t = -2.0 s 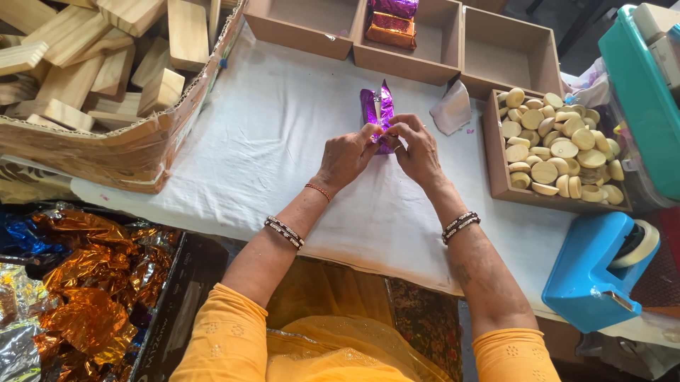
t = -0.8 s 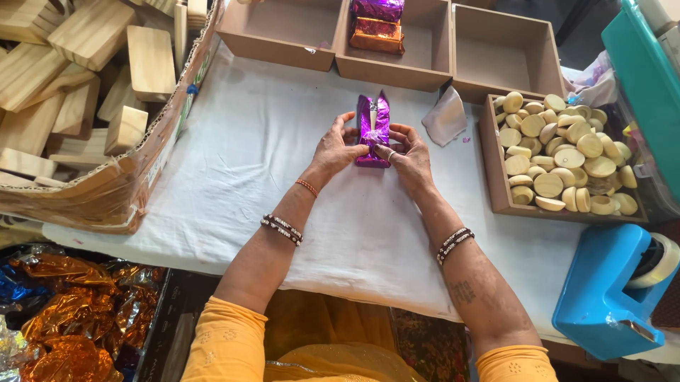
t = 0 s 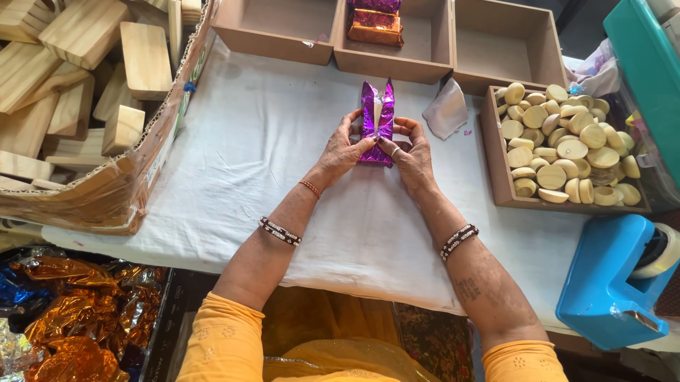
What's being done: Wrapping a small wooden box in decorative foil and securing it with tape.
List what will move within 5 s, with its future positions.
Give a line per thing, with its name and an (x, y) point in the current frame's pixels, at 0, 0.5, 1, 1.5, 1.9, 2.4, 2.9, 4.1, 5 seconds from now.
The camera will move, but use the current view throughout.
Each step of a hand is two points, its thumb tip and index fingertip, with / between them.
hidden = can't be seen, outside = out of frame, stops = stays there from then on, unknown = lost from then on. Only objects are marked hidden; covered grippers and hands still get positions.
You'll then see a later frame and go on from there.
right hand: (381, 140)/(395, 120) (382, 141)/(393, 122) (382, 145)/(392, 120) (384, 144)/(394, 121) (385, 145)/(394, 122) (385, 143)/(395, 123) (391, 137)/(395, 123) (392, 140)/(401, 123) (420, 136)/(423, 132)

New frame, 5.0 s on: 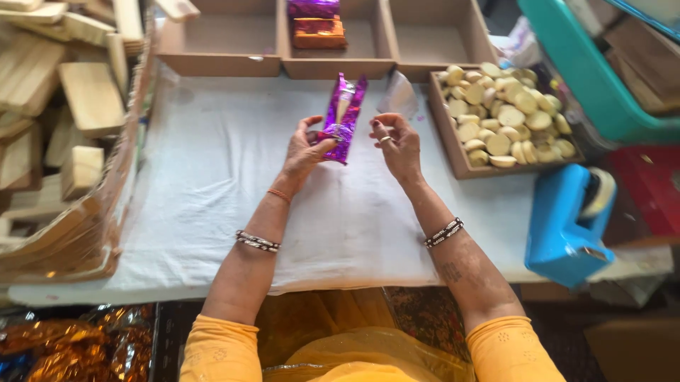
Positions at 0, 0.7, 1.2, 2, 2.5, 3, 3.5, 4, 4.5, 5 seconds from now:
wooden block wrapped in purple foil: (341, 120) (352, 125) (354, 125) (356, 125) (355, 123) (356, 128) (364, 141) stops
strip of clear tape: hidden hidden (601, 228) (617, 238) (598, 251) (606, 262) (484, 227) (356, 156) stops
left hand: (334, 141)/(321, 116) (339, 144)/(326, 113) (341, 145)/(330, 114) (345, 144)/(333, 113) (344, 143)/(332, 111) (343, 145)/(331, 112) (348, 154)/(337, 118) (352, 160)/(341, 123) stops
right hand: (374, 125)/(376, 120) (624, 240)/(628, 245) (605, 237)/(604, 237) (626, 248)/(619, 255) (602, 260)/(595, 261) (608, 266)/(605, 271) (491, 229)/(488, 225) (357, 158)/(364, 165) (360, 147)/(367, 156) (359, 148)/(366, 156)

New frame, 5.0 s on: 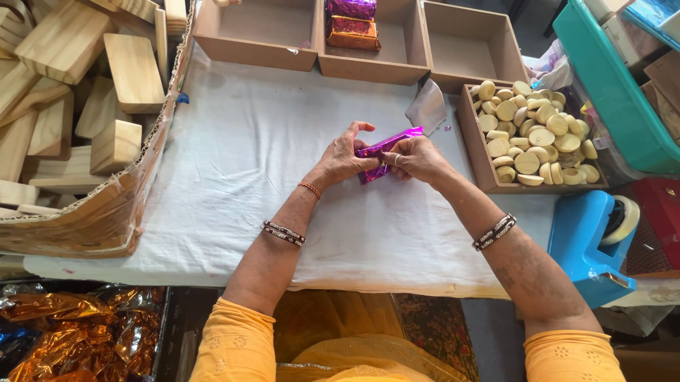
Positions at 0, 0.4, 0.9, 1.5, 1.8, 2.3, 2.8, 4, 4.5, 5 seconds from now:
wooden block wrapped in purple foil: (388, 153) (387, 152) (386, 154) (387, 154) (387, 155) (388, 156) (385, 134) (367, 121) (389, 146) (384, 142)
left hand: (376, 164)/(371, 129) (375, 167)/(375, 136) (381, 166)/(376, 141) (379, 165)/(373, 138) (379, 164)/(372, 139) (378, 164)/(370, 140) (373, 148)/(361, 124) (354, 125)/(339, 103) (370, 165)/(376, 118) (360, 157)/(380, 135)
right hand: (382, 155)/(387, 163) (381, 155)/(390, 164) (383, 156)/(394, 161) (389, 154)/(391, 162) (397, 153)/(391, 161) (389, 163)/(401, 168) (416, 146)/(417, 158) (403, 126)/(399, 119) (419, 121)/(408, 121) (406, 118)/(407, 107)

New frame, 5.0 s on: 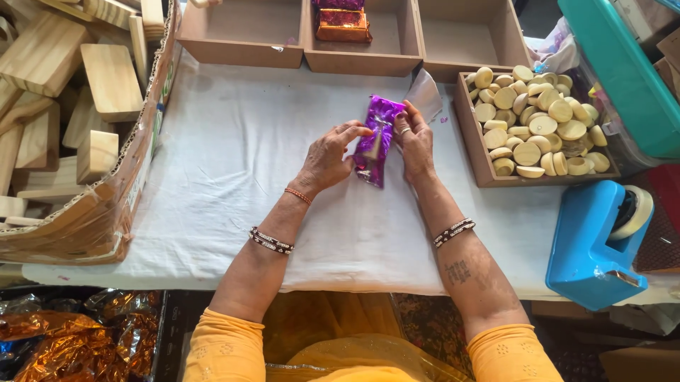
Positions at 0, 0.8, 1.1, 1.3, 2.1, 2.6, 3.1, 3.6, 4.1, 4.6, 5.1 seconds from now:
wooden block wrapped in purple foil: (377, 139) (360, 131) stops
left hand: (352, 156)/(371, 133) (351, 132)/(354, 127) (349, 130)/(358, 131) (347, 128)/(357, 130) (352, 133)/(343, 133) (347, 128)/(356, 131) (347, 127)/(356, 125) (355, 146)/(355, 131) (373, 155)/(363, 145) (337, 135)/(344, 132) (338, 160)/(345, 156)
right hand: (400, 113)/(402, 100) (381, 133)/(384, 142) (362, 170)/(369, 144) (361, 167)/(372, 142) (367, 155)/(371, 144) (353, 162)/(358, 167) (355, 161)/(363, 173) (359, 157)/(360, 164) (385, 132)/(378, 122) (392, 143)/(376, 129) (380, 161)/(361, 152)

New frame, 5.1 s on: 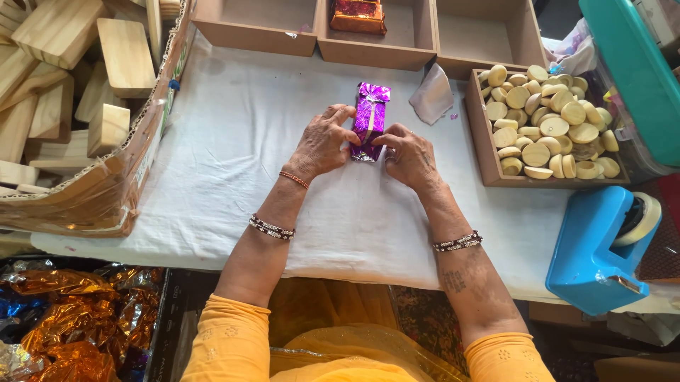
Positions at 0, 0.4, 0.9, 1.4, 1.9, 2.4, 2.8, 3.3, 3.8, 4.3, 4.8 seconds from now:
wooden block wrapped in purple foil: (370, 121) (371, 120) (372, 118) (373, 120) (373, 123) (372, 120) (377, 118) (381, 114) (381, 114) (376, 114) (375, 114)
left hand: (350, 150)/(358, 147) (363, 147)/(364, 143) (367, 132)/(367, 128) (370, 130)/(371, 127) (373, 137)/(373, 133) (370, 134)/(370, 122) (372, 137)/(361, 97) (372, 131)/(363, 124) (378, 136)/(373, 131) (373, 135)/(357, 99) (372, 137)/(354, 98)
right hand: (393, 154)/(374, 144) (381, 158)/(370, 145) (381, 142)/(378, 135) (383, 134)/(384, 129) (382, 132)/(379, 128) (377, 132)/(385, 125) (377, 133)/(389, 111) (384, 131)/(400, 105) (384, 131)/(399, 105) (378, 133)/(391, 107) (380, 137)/(389, 107)

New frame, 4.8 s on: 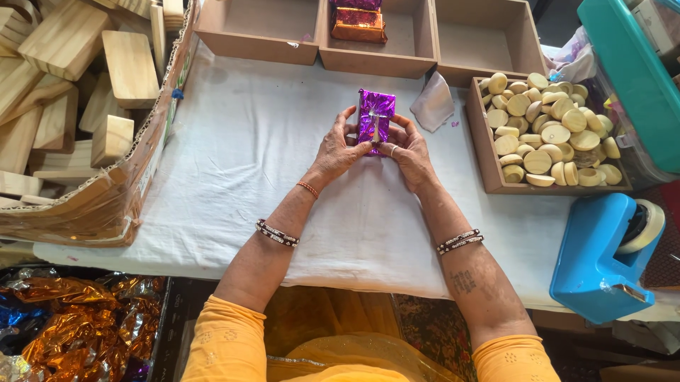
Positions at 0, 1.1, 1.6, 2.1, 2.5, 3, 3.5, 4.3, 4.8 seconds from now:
strip of clear tape: hidden hidden hidden hidden hidden hidden hidden (647, 260) (624, 293)
left hand: (371, 145)/(353, 107) (372, 144)/(367, 139) (374, 142)/(372, 137) (369, 143)/(356, 115) (368, 142)/(355, 113) (371, 148)/(355, 122) (375, 146)/(360, 122) stops
right hand: (379, 145)/(387, 115) (382, 142)/(392, 116) (381, 139)/(393, 116) (379, 140)/(393, 113) (392, 130)/(394, 111) (425, 121)/(419, 119) (521, 236)/(517, 233) (653, 273)/(650, 271) (631, 303)/(622, 302)

